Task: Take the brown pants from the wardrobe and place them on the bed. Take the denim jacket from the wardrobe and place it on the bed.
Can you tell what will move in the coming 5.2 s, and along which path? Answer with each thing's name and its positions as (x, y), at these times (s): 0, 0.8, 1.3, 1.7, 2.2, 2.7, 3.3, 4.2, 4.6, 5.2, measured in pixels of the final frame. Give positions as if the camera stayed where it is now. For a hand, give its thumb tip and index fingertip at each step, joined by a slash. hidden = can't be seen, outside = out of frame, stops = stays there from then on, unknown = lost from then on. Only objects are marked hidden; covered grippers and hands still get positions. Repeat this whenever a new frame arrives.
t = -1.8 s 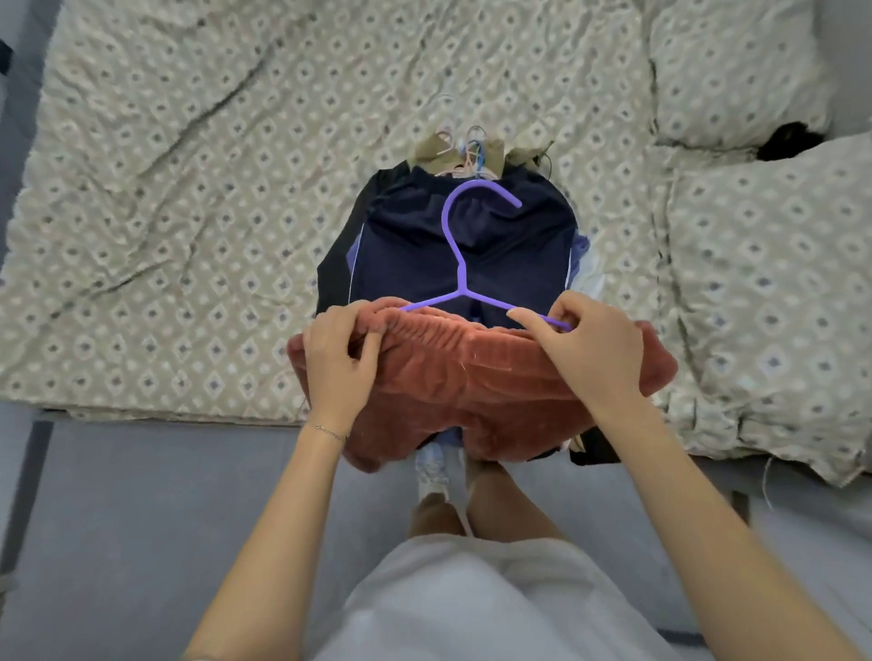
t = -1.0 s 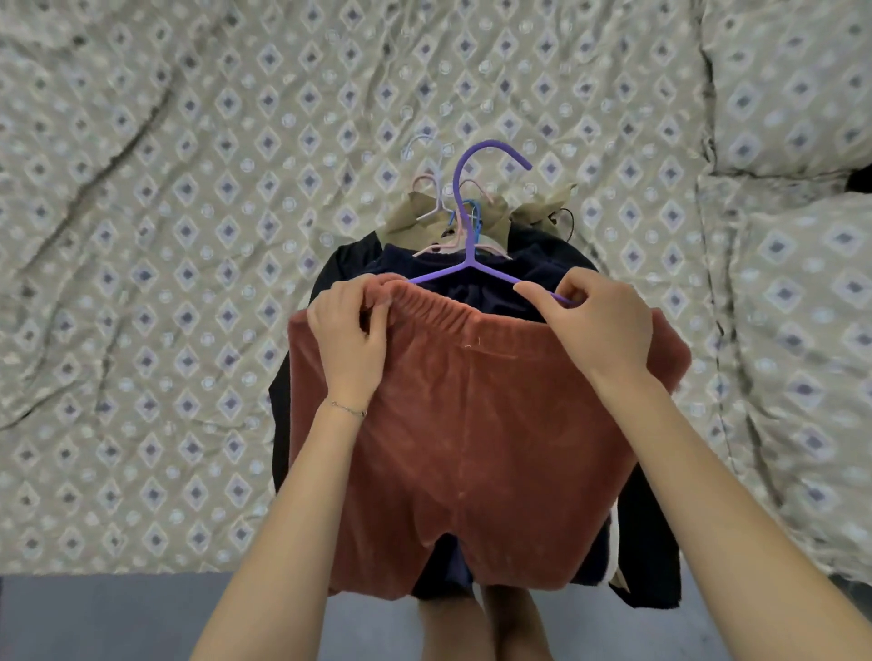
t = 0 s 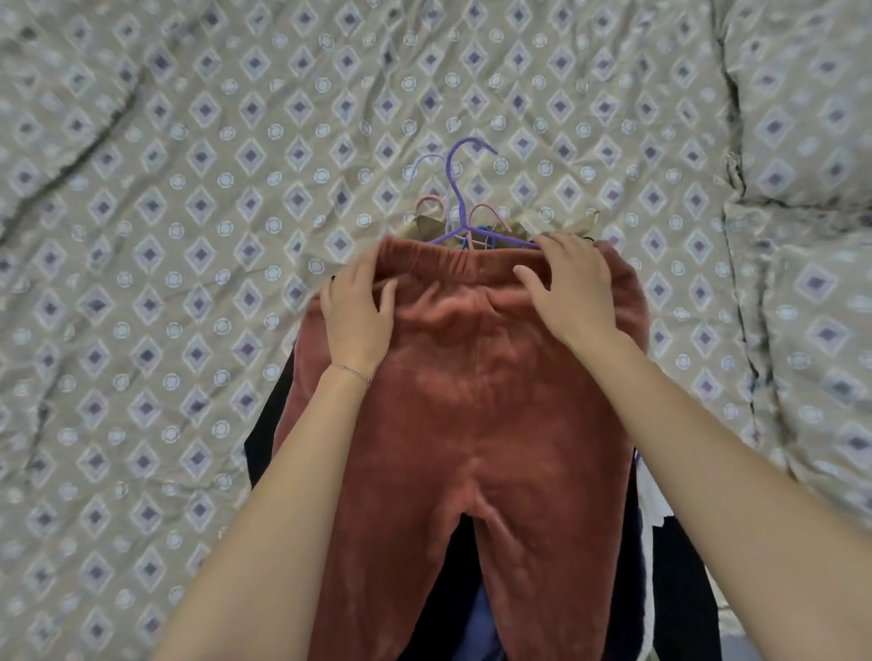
brown velvet pants on purple hanger: (470, 429) (421, 460) stops
left hand: (389, 282)/(380, 249) outside outside outside unknown
right hand: (519, 268)/(535, 245) outside/(433, 583) outside unknown

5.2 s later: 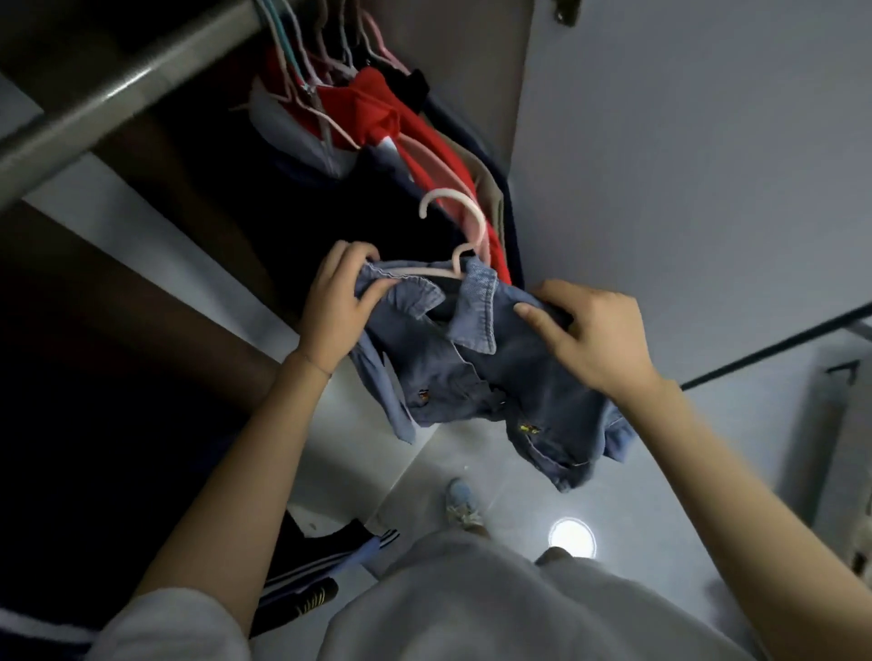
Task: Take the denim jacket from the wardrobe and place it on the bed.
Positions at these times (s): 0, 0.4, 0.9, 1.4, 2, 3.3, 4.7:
blue denim jacket on hanger: (484, 368) (595, 454) (851, 627) outside outside outside outside
left hand: (390, 276)/(375, 265) (575, 410)/(561, 378) outside/(863, 493) outside outside outside outside
right hand: (528, 302)/(533, 309) (743, 482)/(747, 504) outside outside unknown

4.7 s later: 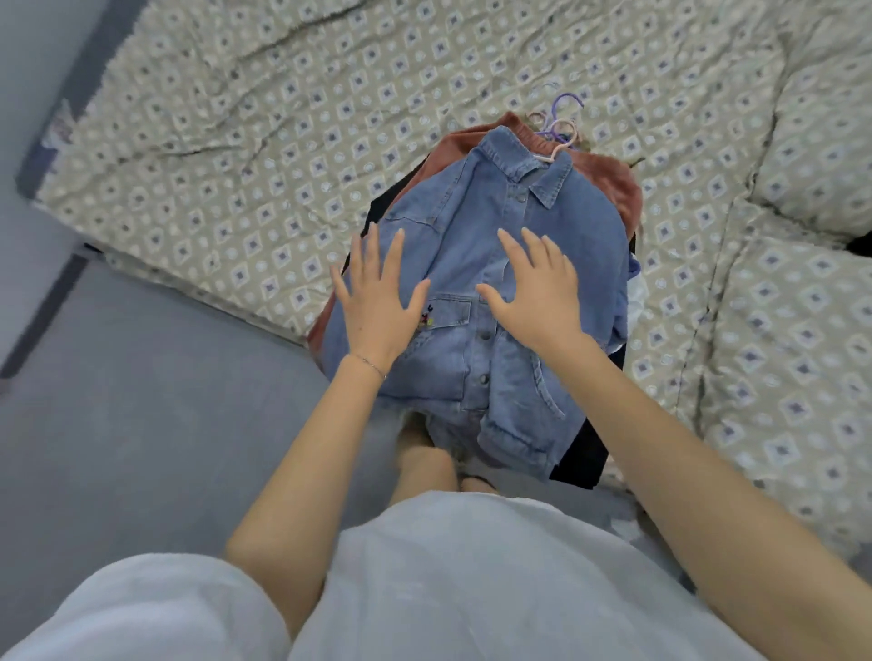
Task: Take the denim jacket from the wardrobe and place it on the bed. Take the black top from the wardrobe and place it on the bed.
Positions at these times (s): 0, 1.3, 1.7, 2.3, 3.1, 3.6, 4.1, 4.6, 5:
left hand: (424, 279)/(396, 234) outside outside outside outside outside outside outside outside
right hand: (482, 279)/(506, 228) outside outside outside outside outside unknown

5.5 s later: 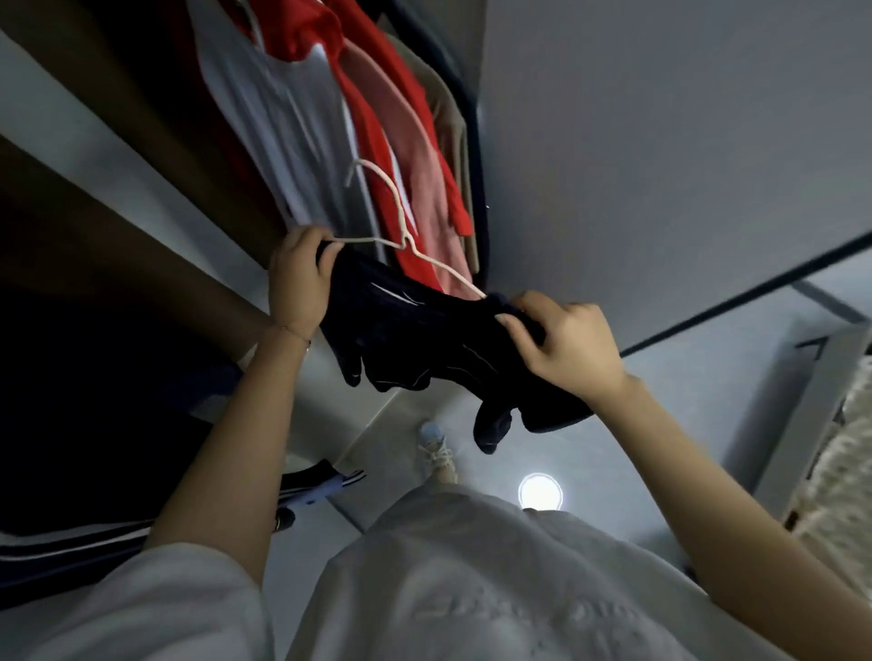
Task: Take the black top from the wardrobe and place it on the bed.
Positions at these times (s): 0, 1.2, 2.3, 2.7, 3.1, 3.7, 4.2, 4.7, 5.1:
black velvet top on hanger: (436, 341) (788, 616) outside outside outside outside outside stops
left hand: (333, 242)/(331, 250) outside/(851, 509) outside outside outside outside outside outside outside
right hand: (507, 310)/(514, 311) outside outside outside outside outside outside outside outside

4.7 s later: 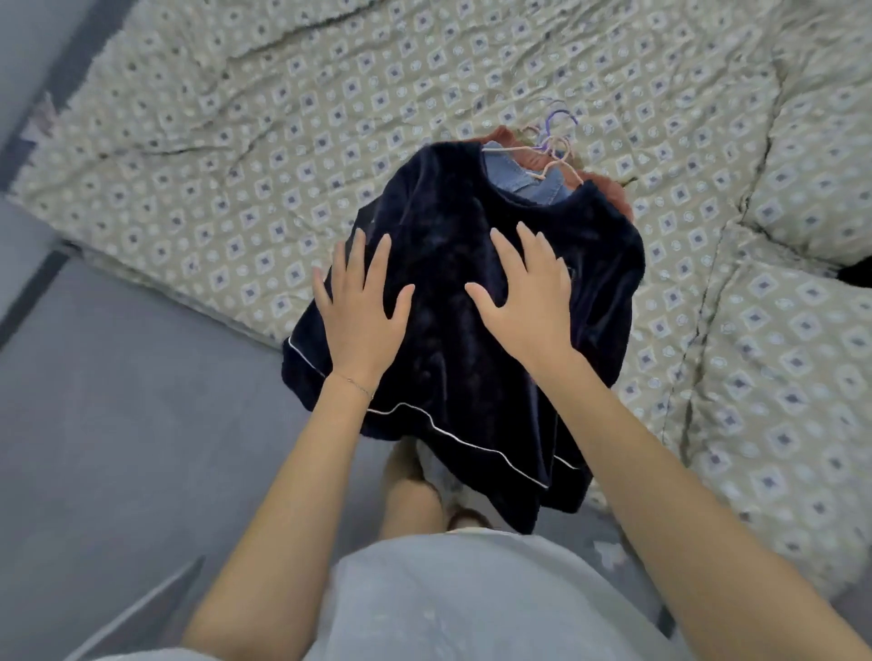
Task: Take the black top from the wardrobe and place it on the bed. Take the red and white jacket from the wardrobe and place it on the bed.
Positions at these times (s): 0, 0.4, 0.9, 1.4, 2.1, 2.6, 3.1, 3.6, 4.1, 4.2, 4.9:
left hand: (408, 285)/(382, 240) (202, 493)/(152, 455) outside outside outside unknown
right hand: (472, 281)/(499, 229) (261, 461)/(250, 389) outside outside outside unknown

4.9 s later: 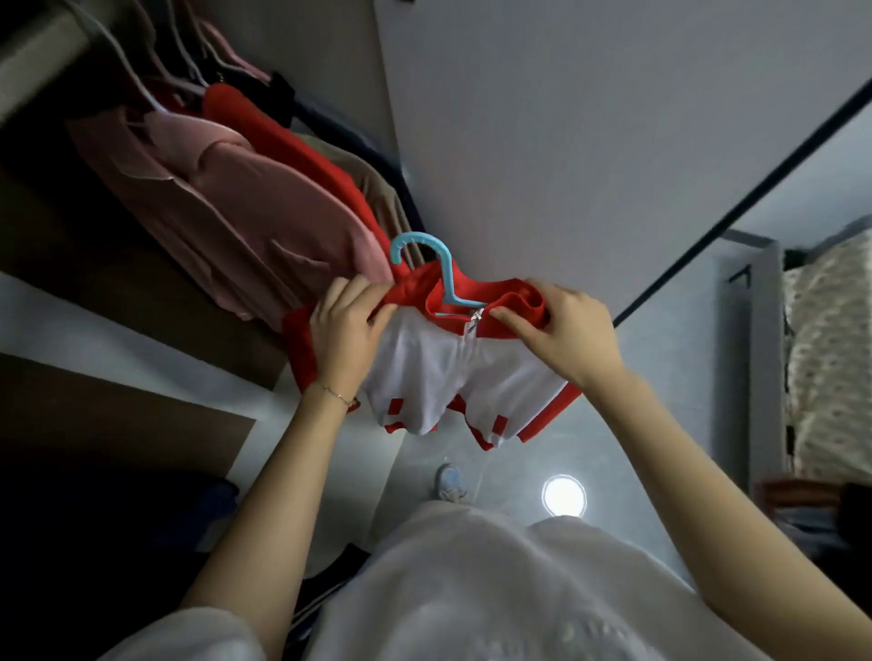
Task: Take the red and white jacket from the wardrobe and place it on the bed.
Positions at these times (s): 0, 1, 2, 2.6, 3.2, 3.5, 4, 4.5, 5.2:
red and white jacket on hanger: (456, 361) (796, 555) outside outside outside outside outside stops
left hand: (384, 300)/(382, 291) (869, 482)/(853, 470) outside outside outside outside outside outside outside
right hand: (492, 306)/(512, 299) outside outside outside outside outside outside outside outside

